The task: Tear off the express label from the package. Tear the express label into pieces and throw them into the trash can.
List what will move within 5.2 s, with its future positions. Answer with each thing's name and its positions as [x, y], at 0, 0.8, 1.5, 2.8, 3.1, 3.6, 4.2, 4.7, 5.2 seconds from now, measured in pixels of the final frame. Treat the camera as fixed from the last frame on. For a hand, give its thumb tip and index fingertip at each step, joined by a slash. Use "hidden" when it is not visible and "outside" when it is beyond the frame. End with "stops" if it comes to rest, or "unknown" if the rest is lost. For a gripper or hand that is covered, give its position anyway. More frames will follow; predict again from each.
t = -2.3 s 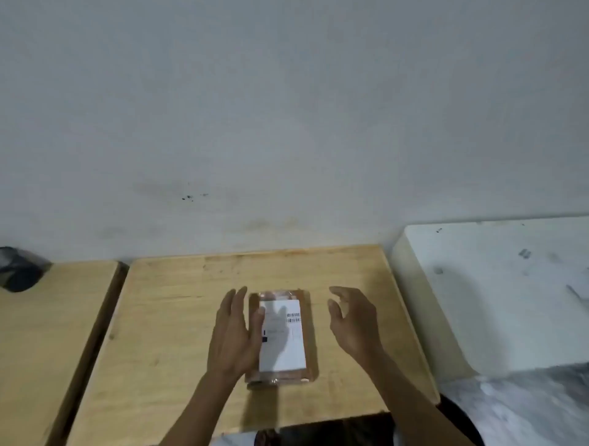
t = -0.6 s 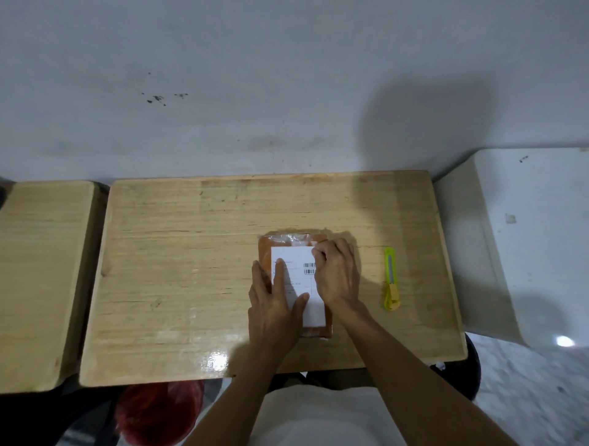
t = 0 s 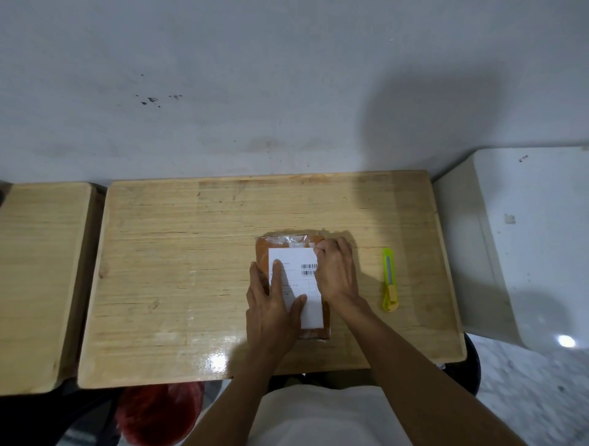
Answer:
white express label: [295, 287] [296, 287] [297, 289] [300, 308] [302, 310] [318, 270] [320, 275] [327, 261] [334, 247]
left hand: [306, 296]/[273, 260] [305, 297]/[272, 261] [310, 299]/[272, 259] [320, 346]/[263, 274] [324, 345]/[264, 278] [322, 343]/[261, 278] [325, 333]/[285, 280] [304, 272]/[297, 262] [296, 241]/[268, 209]
right hand: [326, 258]/[318, 252] [324, 249]/[324, 247] [315, 260]/[316, 253] [321, 280]/[327, 283] [326, 287]/[334, 290] [340, 276]/[343, 283] [358, 265]/[373, 281] [375, 259]/[385, 249] [374, 245]/[370, 230]

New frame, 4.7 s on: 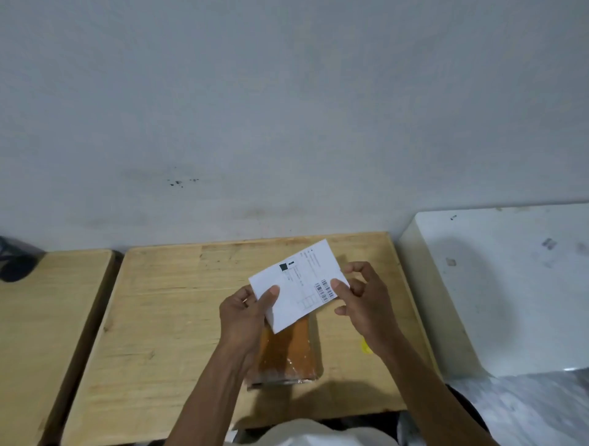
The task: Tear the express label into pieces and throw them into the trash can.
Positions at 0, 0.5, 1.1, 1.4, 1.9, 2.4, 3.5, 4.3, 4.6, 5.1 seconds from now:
white express label: [298, 285] [300, 270] [308, 278] [316, 283] [314, 287] [303, 285] [338, 280] outside outside hidden
torn piece of white label: hidden hidden hidden hidden hidden [337, 278] [416, 308] outside outside hidden
left hand: [280, 294]/[276, 288] [273, 267]/[253, 244] [293, 283]/[287, 267] [296, 280]/[294, 276] [299, 271]/[298, 276] [292, 267]/[297, 275] [330, 263]/[333, 267] outside [490, 438]/[480, 435] outside/[505, 443]
right hand: [335, 284]/[340, 274] [329, 268]/[326, 258] [330, 284]/[330, 265] [336, 276]/[335, 273] [329, 271]/[327, 276] [336, 261]/[332, 265] [426, 281]/[419, 286] outside outside outside

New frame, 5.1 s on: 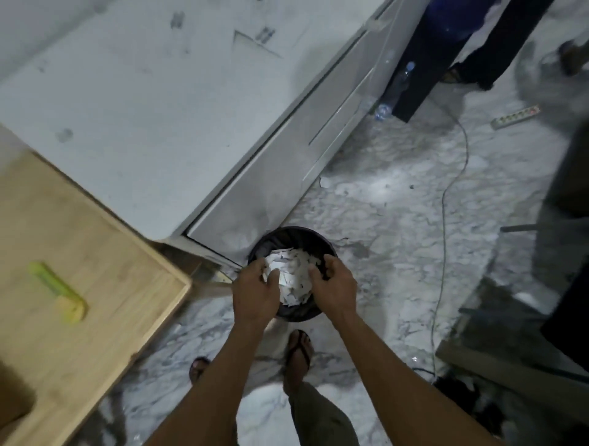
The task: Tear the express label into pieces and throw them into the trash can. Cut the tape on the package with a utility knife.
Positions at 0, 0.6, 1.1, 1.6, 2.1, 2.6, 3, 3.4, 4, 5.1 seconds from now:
brown taped cardboard package: [9, 395] [9, 395] [9, 395] [9, 395] outside outside outside outside outside outside
yellow-green utility knife: [59, 292] [59, 292] [59, 292] [59, 292] [43, 287] outside outside outside outside outside
left hand: [276, 270]/[268, 263] outside/[29, 434] outside outside outside outside outside outside outside outside
right hand: [311, 264]/[325, 255] [116, 417]/[122, 390] outside outside [40, 300]/[50, 287] outside outside outside outside outside

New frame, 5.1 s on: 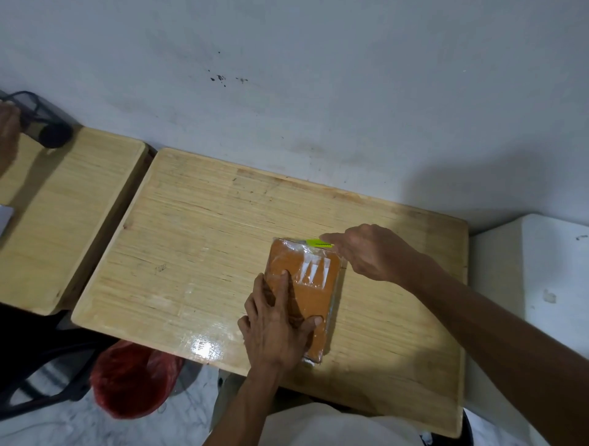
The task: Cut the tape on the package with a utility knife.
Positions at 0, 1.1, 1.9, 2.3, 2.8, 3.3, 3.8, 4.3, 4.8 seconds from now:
brown taped cardboard package: [300, 299] [294, 299] [295, 300] [281, 298] [293, 291] [293, 289] stops
yellow-green utility knife: [327, 245] [399, 275] [317, 366] [343, 320] [352, 276] [359, 311] [348, 308] [348, 304] [344, 313]
left hand: [323, 316]/[281, 269] [318, 315]/[282, 270] [306, 283]/[311, 240] [264, 290]/[255, 259] [264, 293]/[245, 266] [312, 308]/[304, 255] stops
right hand: [333, 250]/[324, 241] [396, 287]/[397, 284] [295, 358]/[313, 354] [322, 319]/[334, 310] [335, 282]/[347, 265] [354, 318]/[376, 291] [346, 318]/[363, 288] [345, 313]/[363, 283] [335, 336]/[355, 301]

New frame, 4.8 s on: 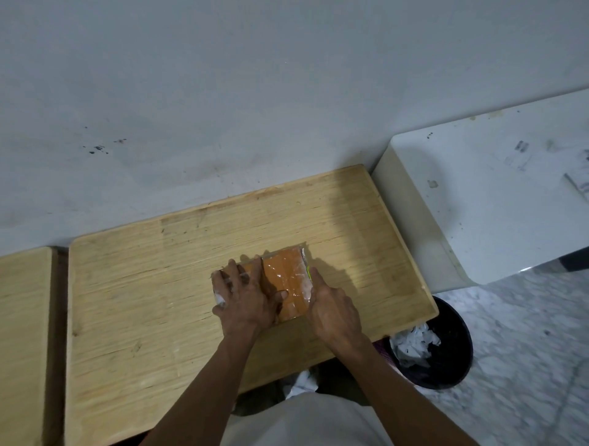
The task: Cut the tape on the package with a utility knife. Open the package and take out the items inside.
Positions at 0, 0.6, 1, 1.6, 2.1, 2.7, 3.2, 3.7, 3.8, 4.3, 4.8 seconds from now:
brown taped cardboard package: [263, 287] [269, 289] [270, 292] [270, 293] [271, 295] [270, 294] [266, 297] [261, 290] [262, 289] [258, 267] [264, 283]
yellow-green utility knife: [309, 275] [334, 333] [342, 284] [355, 253] [355, 255] [355, 257] [353, 264] stops
left hand: [285, 289]/[257, 254] [284, 291]/[258, 255] [283, 302]/[245, 261] [274, 322]/[229, 288] [270, 324]/[232, 292] [268, 328]/[228, 292] [249, 321]/[220, 295] [226, 282]/[225, 271] [222, 266]/[221, 259] [262, 283]/[227, 259] [269, 330]/[237, 282]
right hand: [315, 298]/[314, 263] [338, 348]/[334, 312] [333, 297]/[336, 293] [355, 255]/[353, 269] [353, 264]/[352, 241] [356, 265]/[358, 257] [306, 290]/[303, 283] [308, 247]/[298, 257] [306, 234]/[299, 247] [287, 253]/[290, 244] [287, 307]/[293, 272]

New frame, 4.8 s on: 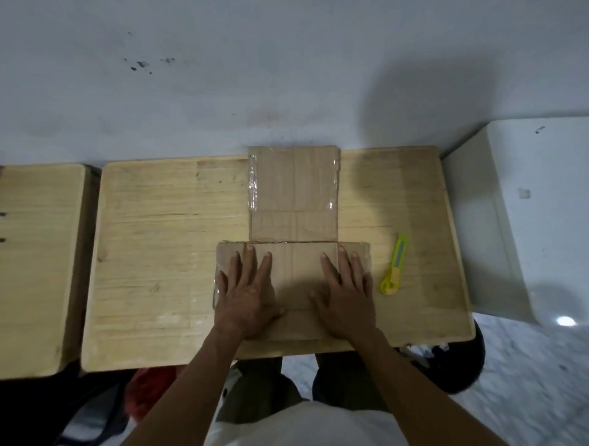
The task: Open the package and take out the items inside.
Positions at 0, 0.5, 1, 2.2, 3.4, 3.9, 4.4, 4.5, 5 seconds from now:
brown taped cardboard package: [294, 257] [292, 271] [293, 273] [293, 265] [294, 263] [299, 300] [303, 315] [303, 315] [300, 281]
left hand: [289, 308]/[265, 250] [294, 334]/[262, 276] [261, 298]/[218, 280] [278, 293]/[272, 273] [268, 261]/[256, 234] [252, 233]/[273, 253] [283, 278]/[272, 253] [281, 281]/[272, 253] [283, 249]/[273, 222]
right hand: [313, 290]/[327, 254] [314, 312]/[328, 274] [352, 300]/[370, 280] [315, 293]/[321, 268] [327, 244]/[348, 223] [358, 229]/[327, 241] [312, 282]/[326, 251] [311, 286]/[326, 252] [314, 255]/[328, 228]

